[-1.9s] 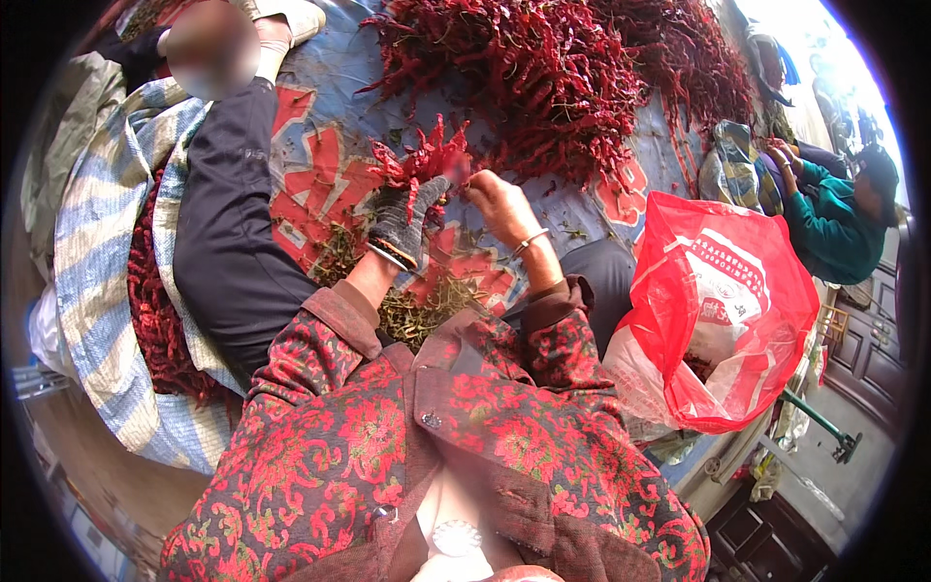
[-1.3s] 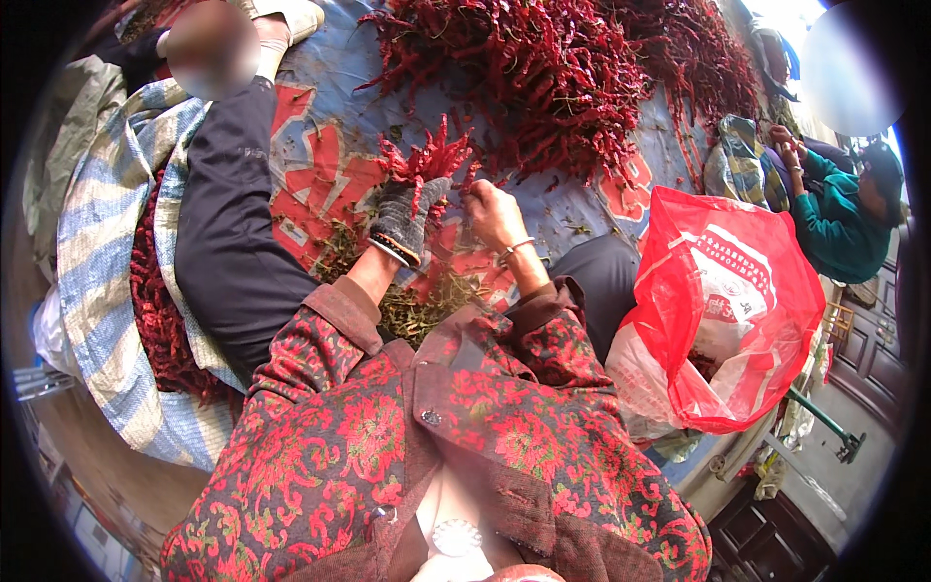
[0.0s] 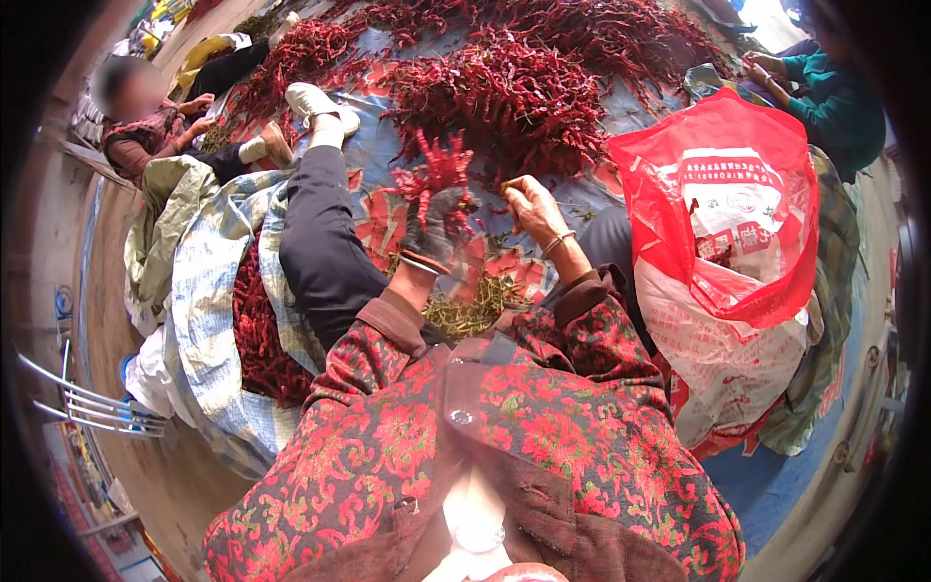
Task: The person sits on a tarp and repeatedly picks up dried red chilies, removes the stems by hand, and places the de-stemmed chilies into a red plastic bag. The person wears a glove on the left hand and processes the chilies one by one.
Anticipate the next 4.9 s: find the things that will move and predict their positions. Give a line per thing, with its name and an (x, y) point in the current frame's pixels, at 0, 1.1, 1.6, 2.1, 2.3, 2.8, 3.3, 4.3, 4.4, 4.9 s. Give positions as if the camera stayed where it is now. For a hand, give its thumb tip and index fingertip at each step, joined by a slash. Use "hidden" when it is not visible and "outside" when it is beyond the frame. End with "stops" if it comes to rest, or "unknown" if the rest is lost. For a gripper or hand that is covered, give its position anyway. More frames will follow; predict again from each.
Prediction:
dried red chili: hidden (501, 216) (508, 205) (495, 217) (473, 225) (473, 256) hidden hidden hidden hidden
left hand: (453, 205)/(462, 197) (263, 356)/(253, 357) (284, 367)/(244, 341) (320, 294)/(324, 295) (448, 266)/(454, 260) (469, 270)/(466, 264) (478, 277)/(485, 278) (488, 239)/(481, 240) (483, 234)/(476, 237) (460, 224)/(465, 231)
right hand: (507, 192)/(505, 192) (519, 207)/(515, 205) (514, 197)/(507, 196) (503, 213)/(493, 211) (466, 262)/(457, 258) (478, 254)/(480, 254) (473, 249)/(476, 255) (495, 253)/(494, 236) (493, 246)/(491, 228) (514, 206)/(524, 199)

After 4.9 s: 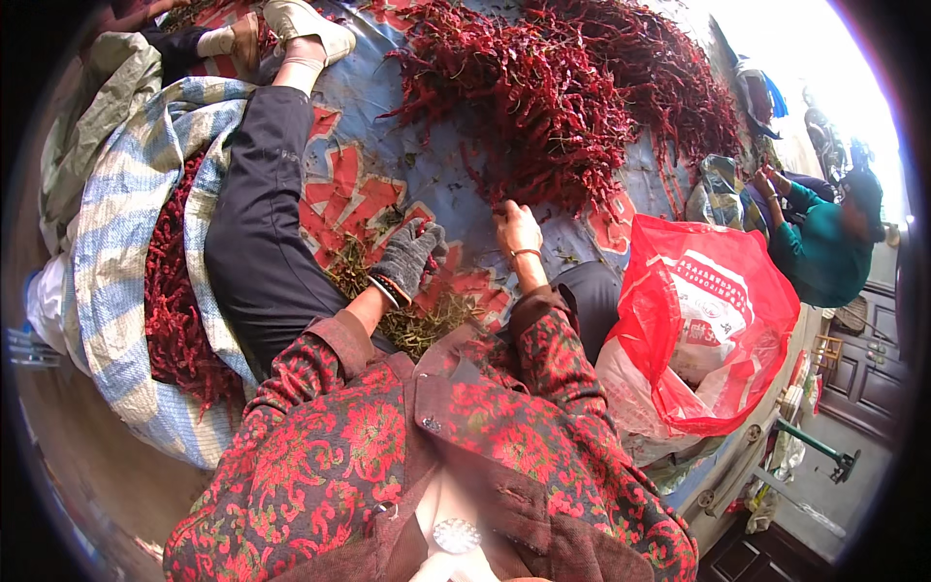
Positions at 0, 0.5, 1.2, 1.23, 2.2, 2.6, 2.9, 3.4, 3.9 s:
bunch of dried red chilies: (429, 247) (456, 229) (422, 215) (423, 216) (382, 198) (385, 197) (414, 205) (384, 200) (370, 205)
left hand: (440, 227)/(440, 234) (462, 239)/(453, 233) (439, 222)/(440, 222) (437, 222)/(437, 222) (409, 207)/(407, 211) (409, 204)/(412, 210) (435, 209)/(431, 209) (398, 197)/(404, 211) (391, 195)/(400, 198)
right hand: (495, 216)/(506, 211) (470, 254)/(480, 248) (518, 108)/(522, 107) (513, 114)/(518, 113) (409, 142)/(414, 135) (437, 175)/(442, 162) (439, 237)/(444, 225) (438, 170)/(447, 162) (419, 197)/(424, 182)

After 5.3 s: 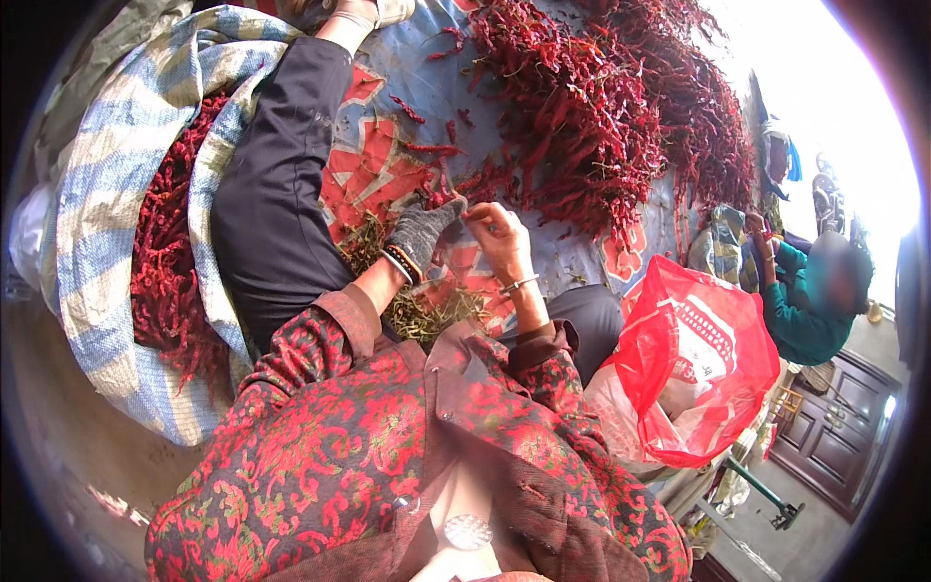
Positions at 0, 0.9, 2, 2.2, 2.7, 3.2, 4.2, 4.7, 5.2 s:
bunch of dried red chilies: (436, 196) (417, 199) (439, 198) (430, 193) (458, 212) (452, 215) (418, 189) (436, 195) (472, 254)
dried red chili: hidden hidden hidden hidden hidden hidden (498, 155) (486, 201) hidden
left hand: (459, 204)/(458, 207) (446, 205)/(438, 210) (460, 214)/(461, 207) (452, 202)/(453, 198) (484, 230)/(477, 215) (461, 241)/(459, 245) (449, 196)/(444, 197) (463, 204)/(456, 195) (484, 277)/(478, 282)
right hand: (475, 224)/(476, 215) (514, 178)/(509, 166) (483, 165)/(504, 168) (496, 171)/(507, 169) (480, 214)/(483, 216) (469, 225)/(472, 229) (482, 180)/(492, 176) (509, 193)/(519, 195) (497, 221)/(501, 222)

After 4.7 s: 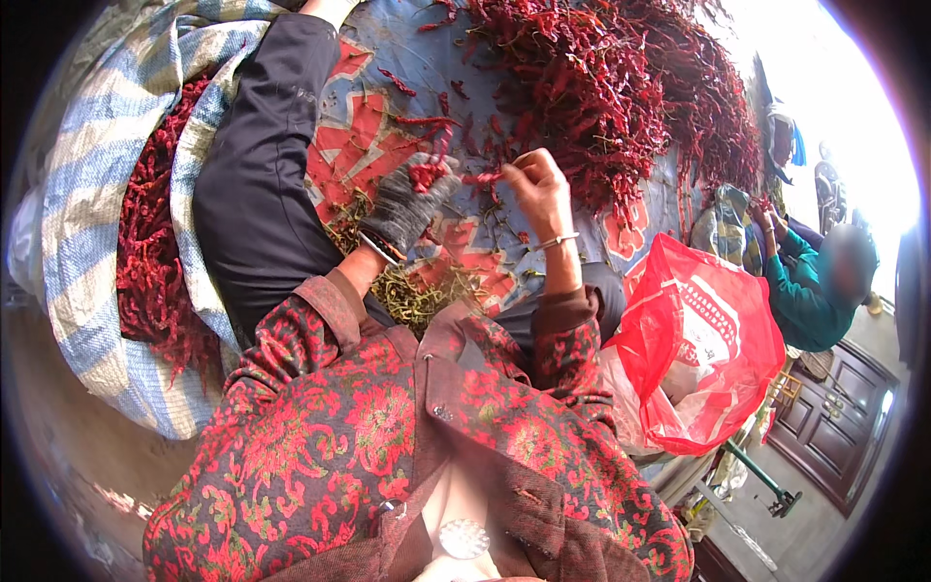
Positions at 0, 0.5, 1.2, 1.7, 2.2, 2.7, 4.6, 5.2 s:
bunch of dried red chilies: (428, 172) (466, 233) (386, 159) (419, 174) (377, 166) (407, 159) (390, 164) (414, 171)
left hand: (457, 181)/(449, 171) (479, 257)/(473, 261) (419, 164)/(420, 161) (452, 197)/(449, 191) (409, 167)/(400, 154) (432, 186)/(438, 183) (420, 167)/(414, 175) (440, 182)/(435, 184)
right hand: (506, 168)/(516, 171) (493, 198)/(498, 199) (429, 186)/(437, 176) (442, 178)/(449, 177) (465, 135)/(457, 123) (440, 197)/(447, 184) (472, 150)/(483, 145) (485, 184)/(504, 181)

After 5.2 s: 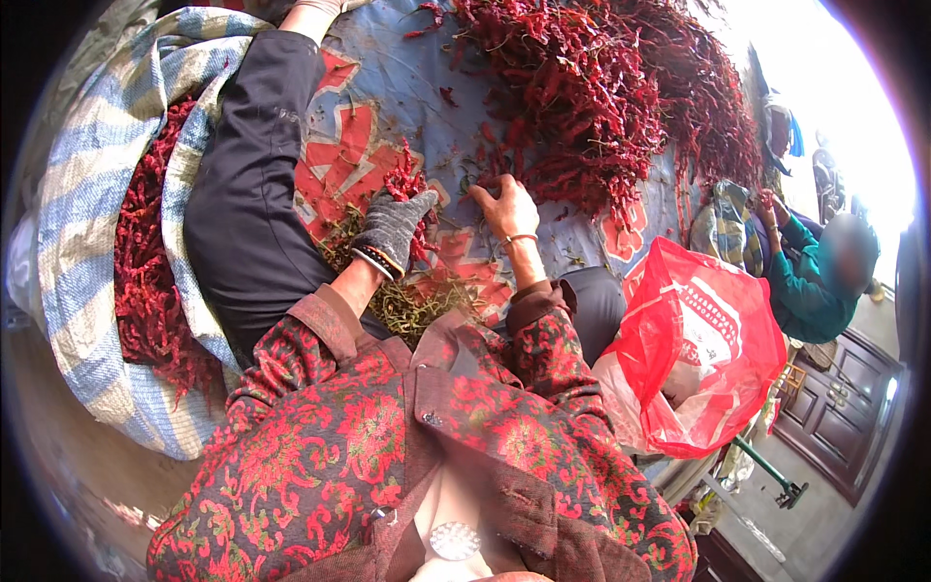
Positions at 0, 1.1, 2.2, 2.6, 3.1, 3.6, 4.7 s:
bunch of dried red chilies: (406, 183) (418, 191) (419, 187) (415, 184) (433, 198) (473, 249) hidden
left hand: (433, 194)/(428, 195) (441, 204)/(437, 203) (447, 198)/(442, 194) (446, 197)/(438, 199) (454, 240)/(463, 221) (499, 277)/(497, 261) (161, 306)/(133, 300)
right hand: (480, 191)/(499, 188) (494, 179)/(509, 167) (493, 192)/(499, 190) (483, 151)/(491, 148) (468, 211)/(471, 216) (522, 227)/(526, 229) (494, 177)/(502, 169)

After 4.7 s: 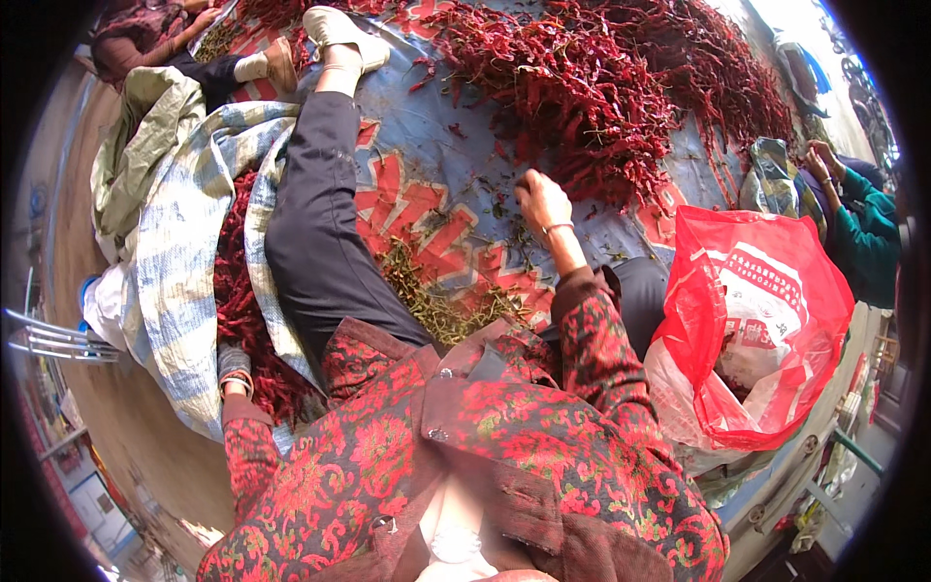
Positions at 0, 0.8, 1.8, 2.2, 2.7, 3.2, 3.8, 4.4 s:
small dried red chili: hidden (436, 248) hidden hidden hidden (473, 270) hidden hidden
left hand: (245, 339)/(220, 335) (423, 257)/(420, 249) (459, 227)/(471, 240) (461, 232)/(468, 243) (463, 231)/(468, 247) (483, 245)/(490, 253) (760, 319)/(751, 257) (486, 276)/(498, 243)
right hand: (517, 192)/(524, 184) (448, 257)/(455, 252) (480, 238)/(482, 233) (502, 204)/(514, 198) (551, 248)/(558, 235) (491, 266)/(494, 254) (543, 265)/(545, 253) (499, 277)/(505, 265)

